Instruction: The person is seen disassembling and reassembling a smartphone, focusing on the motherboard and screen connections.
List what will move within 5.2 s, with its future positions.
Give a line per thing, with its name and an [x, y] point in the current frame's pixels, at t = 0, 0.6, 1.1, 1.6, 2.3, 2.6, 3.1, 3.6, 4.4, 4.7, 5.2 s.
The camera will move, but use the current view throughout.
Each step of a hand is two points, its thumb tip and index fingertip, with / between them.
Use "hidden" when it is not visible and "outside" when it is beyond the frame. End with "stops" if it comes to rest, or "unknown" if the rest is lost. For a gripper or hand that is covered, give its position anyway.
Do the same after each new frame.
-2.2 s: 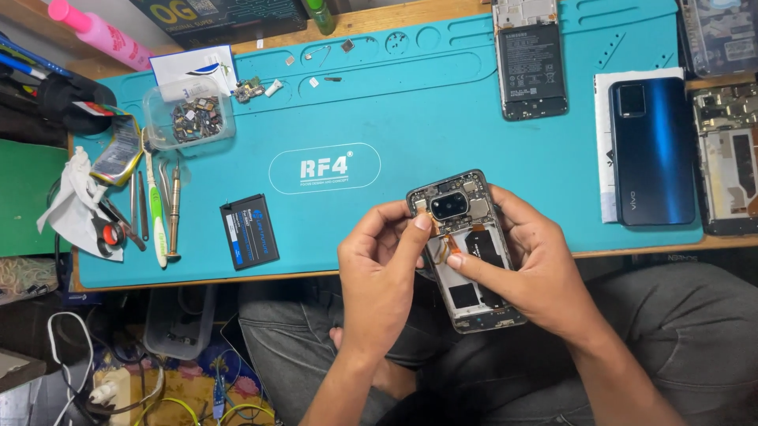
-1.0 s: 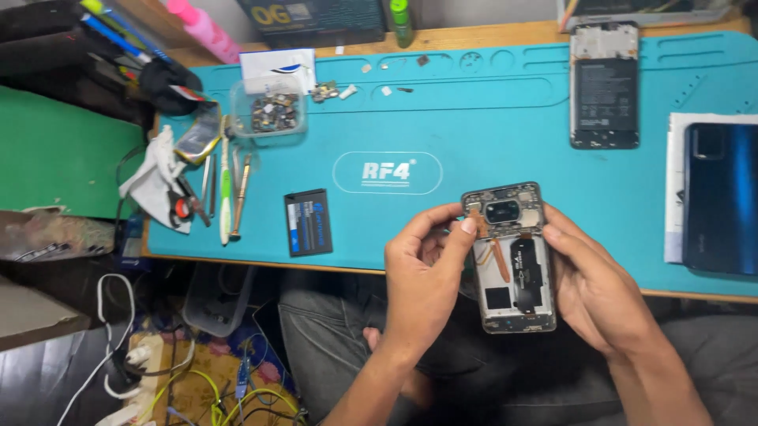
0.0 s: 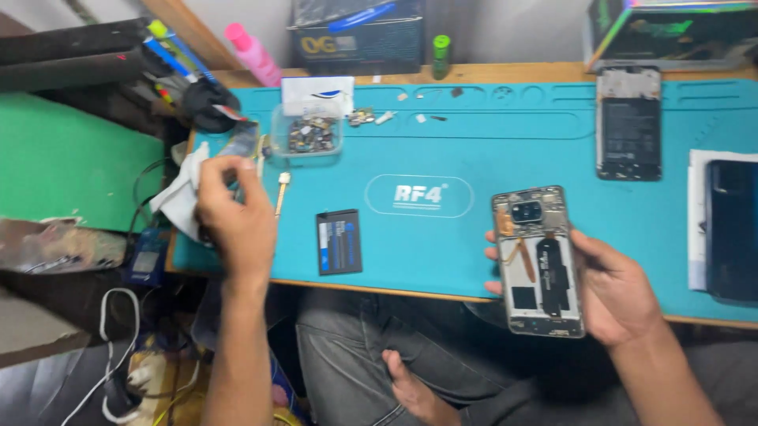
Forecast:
opened smartphone frame: [539, 262] [600, 279] [597, 281] [597, 282] [594, 283] [596, 282] [595, 280] [595, 278] [576, 265] [573, 255] [559, 265]
metal tweezers: [353, 195] [516, 226] [533, 217] [530, 217] [528, 216] [527, 217] [526, 216] [522, 215] [314, 232] [239, 200] [239, 195]
left hand: [248, 168]/[245, 167] [521, 236]/[537, 216] [535, 225]/[550, 209] [535, 223]/[549, 210] [533, 223]/[546, 210] [532, 223]/[545, 211] [531, 223]/[543, 210] [522, 221]/[536, 210] [335, 231]/[332, 237] [247, 230]/[241, 202] [243, 202]/[237, 185]
right hand: [574, 234]/[520, 212] [609, 231]/[535, 225] [602, 236]/[534, 231] [601, 237]/[534, 232] [600, 237]/[534, 236] [600, 238]/[534, 234] [602, 235]/[529, 228] [603, 233]/[533, 224] [603, 226]/[548, 202] [613, 225]/[575, 215] [593, 237]/[547, 205]

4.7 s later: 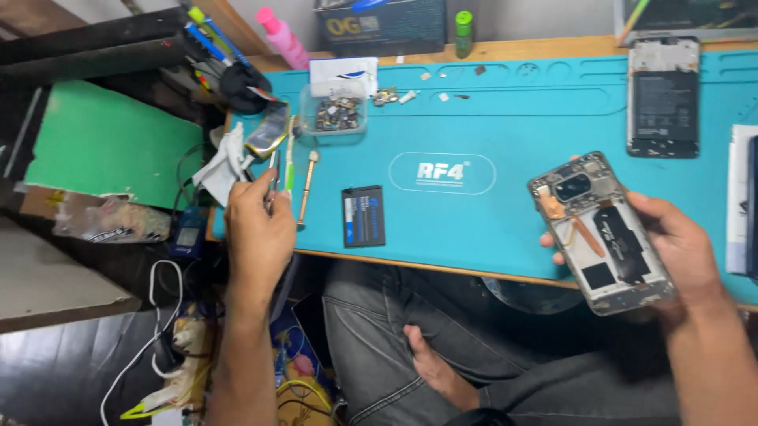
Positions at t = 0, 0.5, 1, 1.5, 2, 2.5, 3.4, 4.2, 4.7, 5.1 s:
opened smartphone frame: [599, 233] [585, 237] [587, 224] [593, 219] [575, 226] [579, 234] [597, 240] [585, 191] [595, 190] [593, 189]
black and blue phone battery: [364, 217] [364, 217] [364, 217] [364, 217] [364, 217] [364, 217] [364, 217] [361, 222] [350, 225] [355, 228]
left hand: [281, 198]/[276, 173] [277, 173]/[272, 156] [442, 323]/[451, 313] [429, 336]/[417, 330] [581, 188]/[559, 169] [563, 183]/[554, 190] [596, 158]/[570, 181] [373, 241]/[337, 213] [325, 232]/[306, 218] [265, 198]/[263, 186]
right hand: [643, 202]/[603, 194] [621, 208]/[574, 178] [639, 209]/[602, 160] [644, 205]/[607, 156] [621, 208]/[597, 168] [616, 214]/[583, 172] [587, 237]/[582, 169] [642, 170]/[567, 139] [647, 171]/[582, 138] [639, 170]/[582, 143]

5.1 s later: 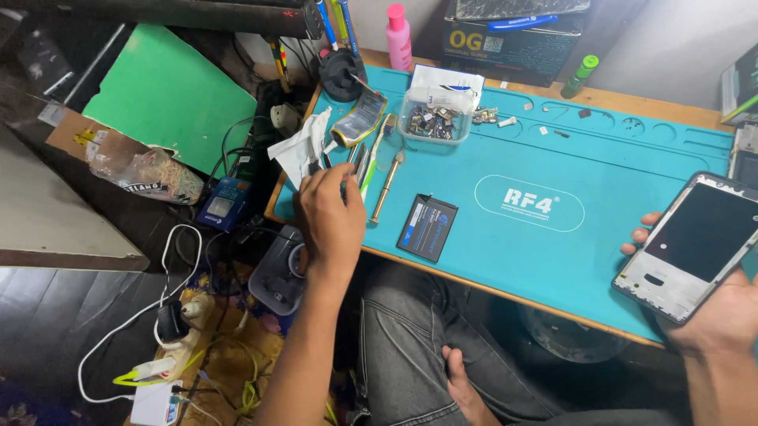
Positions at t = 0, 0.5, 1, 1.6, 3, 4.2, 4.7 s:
opened smartphone frame: [693, 248] [718, 261] outside outside outside outside outside
metal tweezers: [359, 166] [356, 163] [646, 273] [663, 277] [669, 278] [654, 270] [654, 282]
left hand: [352, 183]/[353, 170] [373, 155]/[367, 151] [670, 283]/[674, 279] [701, 288]/[707, 277] [693, 290]/[716, 278] [708, 283]/[709, 269] [700, 294]/[702, 282]
right hand: [754, 240]/[688, 201] outside/[711, 212] outside outside outside outside outside

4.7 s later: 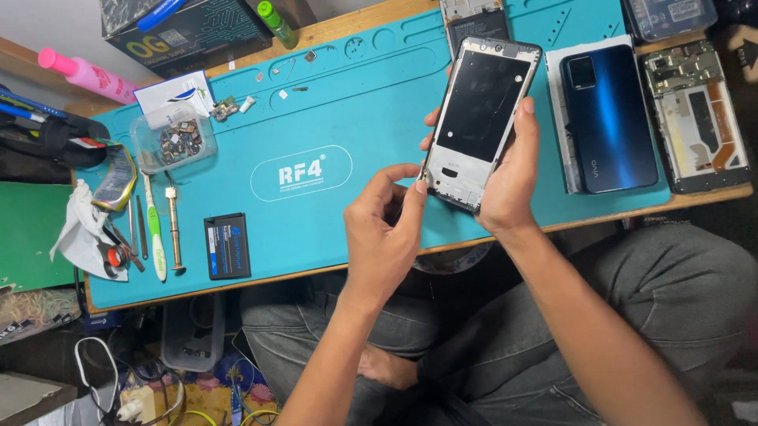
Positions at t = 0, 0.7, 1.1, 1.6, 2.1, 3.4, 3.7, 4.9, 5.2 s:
opened smartphone frame: [480, 124] [475, 125] [479, 125] [473, 127] [484, 127] [456, 163] [457, 159] [449, 159] [445, 161]
metal tweezers: [413, 186] [411, 178] [410, 174] [405, 160] [368, 179] [402, 157] [403, 151] [412, 146] [403, 150]
left hand: [421, 187]/[422, 173] [411, 188]/[412, 170] [417, 177]/[414, 167] [409, 169]/[407, 155] [385, 187]/[388, 190] [405, 155]/[408, 138] [406, 152]/[412, 133] [405, 159]/[412, 134] [400, 161]/[408, 134]
right hand: [531, 105]/[457, 72] [520, 108]/[453, 80] [523, 109]/[454, 79] [517, 107]/[444, 76] [531, 105]/[456, 73] [515, 127]/[465, 119] [513, 129]/[467, 116] [485, 135]/[450, 112] [478, 135]/[442, 115]

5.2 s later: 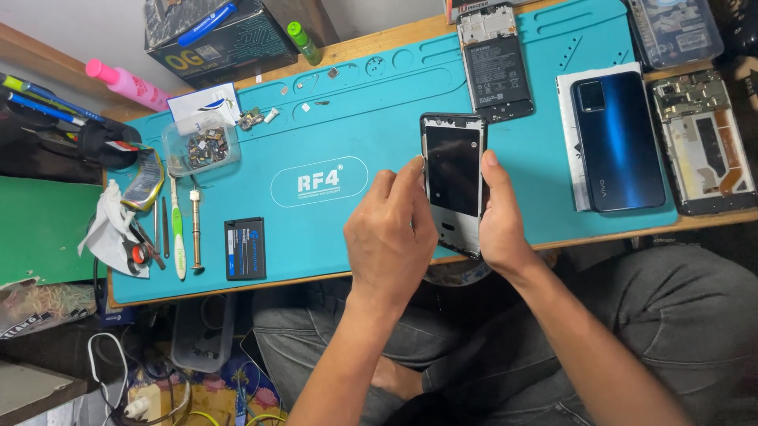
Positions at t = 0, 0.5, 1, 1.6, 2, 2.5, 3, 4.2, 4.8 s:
opened smartphone frame: [454, 185] [460, 183] [456, 186] [501, 169] [513, 165] [512, 167] [510, 161] [439, 173] [535, 148]
metal tweezers: [414, 173] [399, 179] [401, 160] [394, 190] [433, 269] [424, 276] [418, 273] [341, 203] [428, 267]
left hand: [410, 183]/[419, 158] [416, 183]/[410, 155] [416, 149]/[418, 149] [423, 192]/[418, 201] [438, 270]/[437, 275] [443, 282]/[434, 288] [438, 282]/[438, 284] [346, 182]/[359, 177] [420, 231]/[439, 214]
right hand: [485, 161]/[452, 141] [499, 151]/[445, 148] [495, 156]/[453, 142] [556, 135]/[481, 131] [571, 135]/[494, 128] [564, 139]/[498, 126] [562, 137]/[491, 121] [605, 139]/[461, 109] [620, 148]/[515, 86]

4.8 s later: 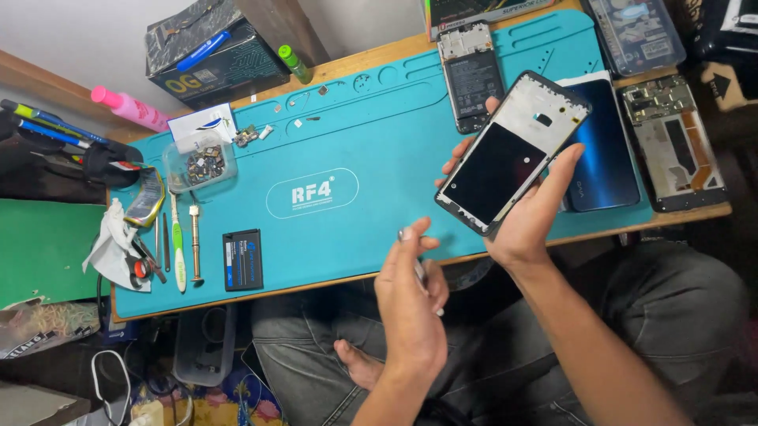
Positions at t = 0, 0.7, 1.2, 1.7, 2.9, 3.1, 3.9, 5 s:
opened smartphone frame: [513, 154] [506, 150] [505, 149] [502, 149] [496, 148] [495, 150] [489, 152] [499, 150]
metal tweezers: [419, 270] [427, 206] [431, 203] [429, 207] [422, 213] [421, 212] [431, 189] [426, 266]
left hand: [409, 235]/[429, 219] [437, 209]/[436, 196] [438, 205]/[439, 190] [438, 207]/[442, 195] [436, 204]/[438, 192] [436, 204]/[436, 198] [427, 199]/[427, 187] [427, 270]/[427, 262]
right hand: [588, 151]/[492, 97] [565, 138]/[481, 101] [560, 138]/[479, 100] [553, 136]/[478, 103] [546, 135]/[486, 98] [542, 135]/[488, 97] [533, 134]/[469, 104] [552, 132]/[470, 109]

